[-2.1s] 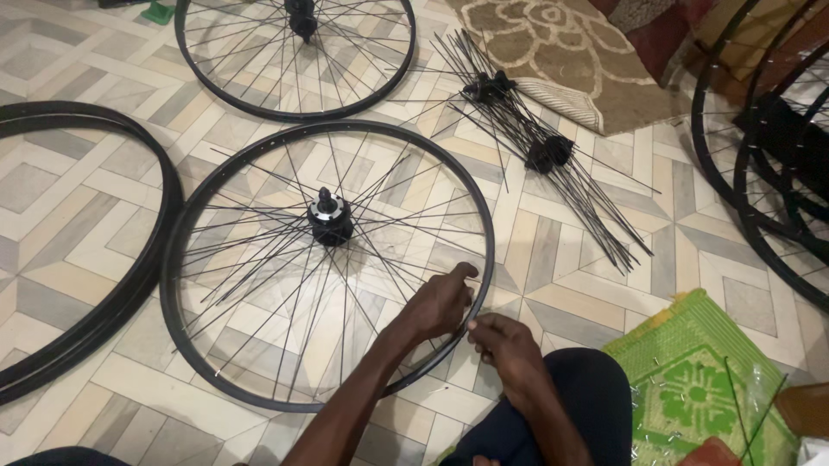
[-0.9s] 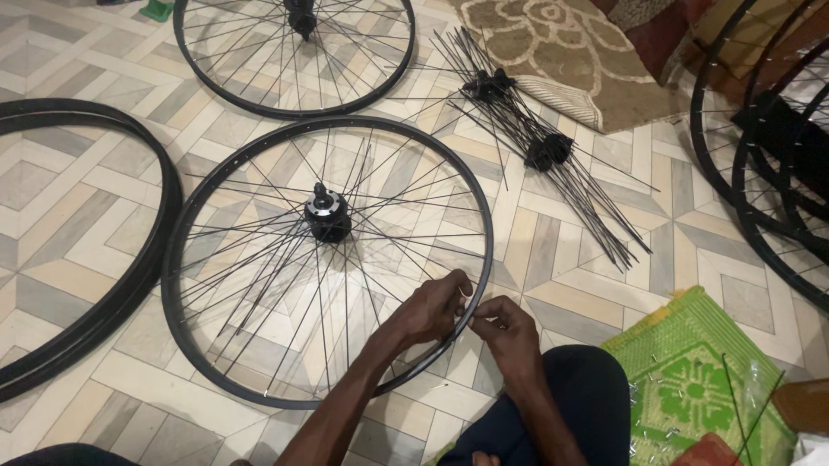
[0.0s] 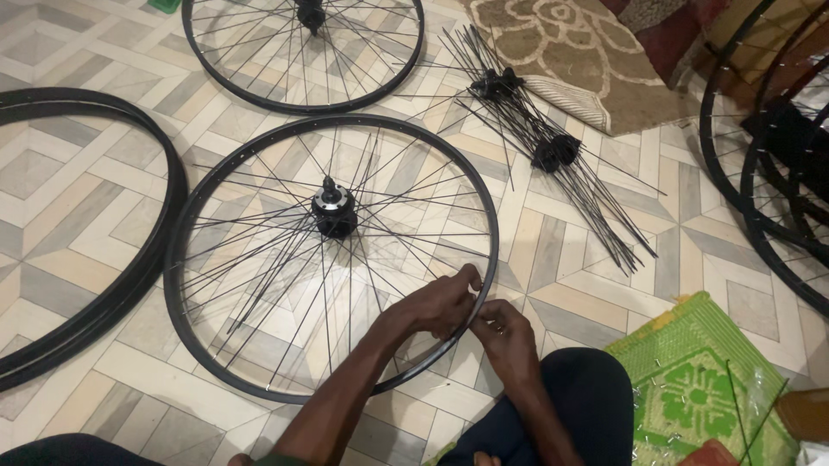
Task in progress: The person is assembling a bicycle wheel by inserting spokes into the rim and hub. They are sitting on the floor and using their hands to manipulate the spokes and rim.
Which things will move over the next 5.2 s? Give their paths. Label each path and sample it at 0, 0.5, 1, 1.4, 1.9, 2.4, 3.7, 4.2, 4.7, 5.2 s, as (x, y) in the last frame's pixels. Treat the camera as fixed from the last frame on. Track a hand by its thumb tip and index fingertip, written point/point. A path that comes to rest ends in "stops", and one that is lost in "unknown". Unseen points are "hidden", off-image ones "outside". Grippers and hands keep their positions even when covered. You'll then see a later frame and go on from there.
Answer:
left hand: (467, 301)/(471, 288) (467, 304)/(475, 285) (466, 299)/(472, 284) (466, 301)/(473, 285) (467, 299)/(474, 281) (470, 290)/(472, 261) (326, 248)/(317, 240) (388, 272)/(383, 258) (437, 302)/(429, 294) (459, 297)/(461, 293)
right hand: (471, 320)/(475, 316) (476, 321)/(476, 318) (472, 318)/(474, 312) (476, 316)/(475, 313) (501, 318)/(491, 308) (486, 317)/(477, 315) (483, 304)/(480, 305) (483, 304)/(481, 305) (487, 293)/(489, 290) (504, 279)/(500, 278)

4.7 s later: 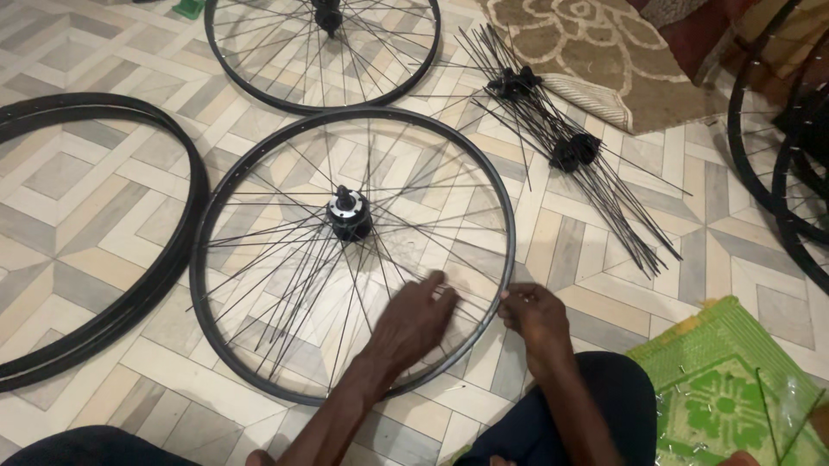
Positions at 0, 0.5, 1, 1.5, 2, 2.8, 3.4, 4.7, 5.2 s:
left hand: (453, 303)/(445, 295) (475, 299)/(477, 295) (476, 308)/(474, 299) (474, 311)/(477, 294) (476, 304)/(474, 290) (470, 309)/(476, 289) (488, 307)/(490, 284) (480, 312)/(485, 284) (470, 310)/(487, 282)
right hand: (503, 294)/(506, 292) (521, 281)/(516, 280) (507, 320)/(505, 312) (499, 309)/(494, 301) (496, 314)/(496, 303) (490, 316)/(500, 308) (494, 320)/(491, 311) (495, 318)/(491, 313) (496, 315)/(495, 307)

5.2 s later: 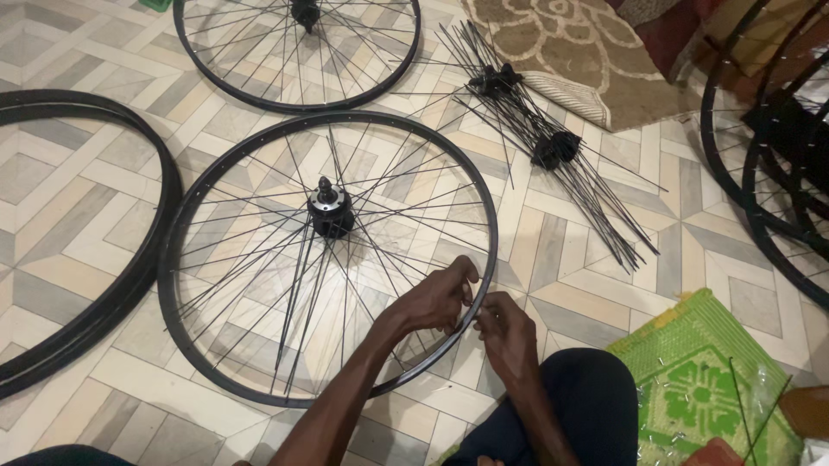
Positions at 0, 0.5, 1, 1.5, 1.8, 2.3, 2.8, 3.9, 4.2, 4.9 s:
left hand: (455, 309)/(471, 280) (457, 297)/(469, 276) (418, 273)/(406, 253) (439, 312)/(425, 317) (434, 303)/(429, 306) (445, 279)/(440, 288) (444, 277)/(441, 284) (447, 278)/(443, 285) (448, 282)/(444, 289) (461, 299)/(463, 283)
right hand: (481, 313)/(480, 305) (479, 313)/(483, 297) (481, 307)/(480, 299) (482, 305)/(483, 297) (494, 297)/(488, 290) (495, 309)/(492, 305) (479, 323)/(477, 314) (467, 326)/(469, 318) (467, 330)/(470, 319) (468, 315)/(466, 307)

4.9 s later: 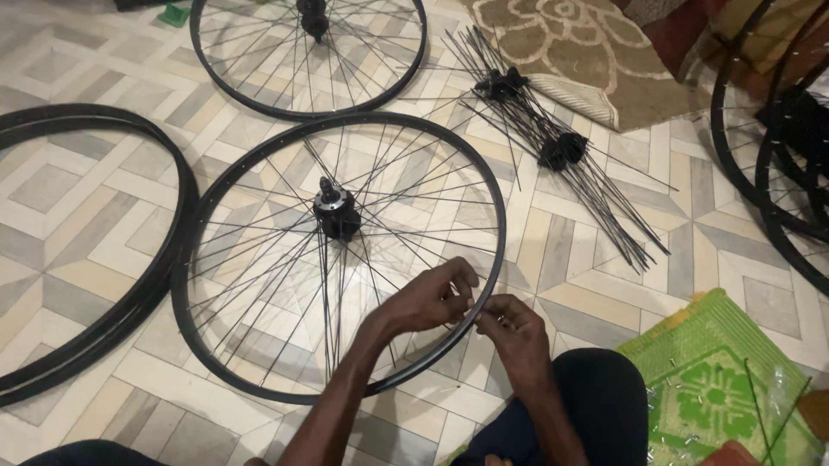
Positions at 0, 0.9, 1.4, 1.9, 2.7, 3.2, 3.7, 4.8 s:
left hand: (469, 300)/(472, 285) (476, 302)/(479, 284) (469, 299)/(474, 285) (472, 301)/(479, 284) (348, 234)/(333, 208) (324, 224)/(320, 216) (302, 242)/(322, 210) (328, 271)/(328, 271)
right hand: (477, 317)/(475, 308) (478, 319)/(477, 314) (473, 322)/(479, 315) (477, 324)/(479, 317) (492, 300)/(481, 311) (475, 306)/(489, 301) (499, 309)/(490, 303) (499, 308)/(493, 298)

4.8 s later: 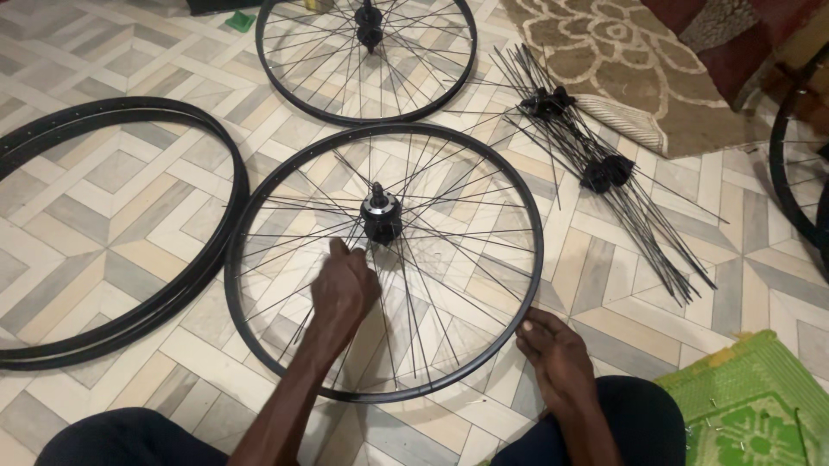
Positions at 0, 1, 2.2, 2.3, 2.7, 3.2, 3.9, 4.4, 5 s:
left hand: (361, 273)/(361, 272) (379, 244)/(394, 246) (461, 282)/(429, 256) (463, 279)/(433, 255) (464, 277)/(432, 255) (466, 277)/(435, 256) (466, 278)/(437, 256) (487, 299)/(486, 291) (509, 320)/(511, 301)
right hand: (527, 326)/(522, 316) (526, 322)/(519, 314) (537, 326)/(526, 320) (537, 327)/(527, 321) (533, 326)/(532, 320) (516, 333)/(523, 330) (521, 333)/(532, 322) (518, 328)/(520, 325) (512, 334)/(514, 328)

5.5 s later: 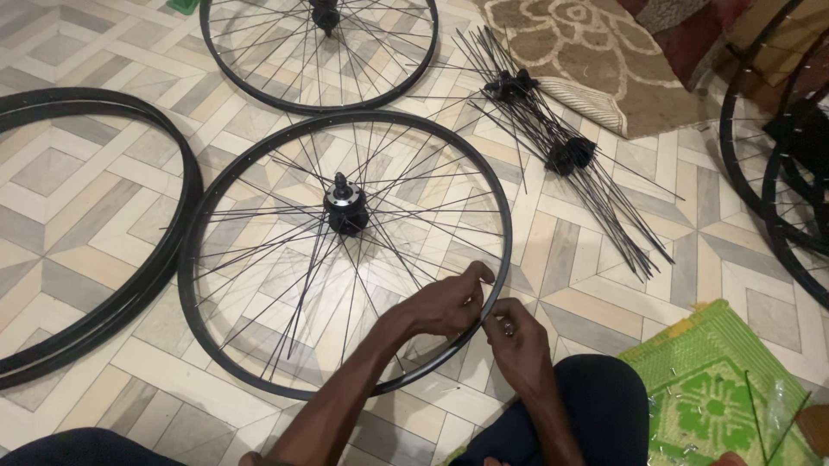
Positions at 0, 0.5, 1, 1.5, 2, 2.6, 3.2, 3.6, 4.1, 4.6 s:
left hand: (481, 303)/(490, 280) (476, 301)/(481, 279) (480, 305)/(485, 277) (486, 287)/(487, 270) (470, 310)/(467, 303) (473, 297)/(472, 305) (472, 300)/(472, 299) (471, 302)/(473, 304) (476, 300)/(471, 305) (476, 302)/(482, 283)
right hand: (486, 319)/(487, 316) (485, 318)/(487, 315) (495, 317)/(494, 306) (515, 315)/(508, 308) (499, 307)/(498, 310) (502, 312)/(497, 304) (482, 323)/(487, 320) (482, 323)/(488, 319) (483, 322)/(489, 316) (483, 318)/(487, 309)

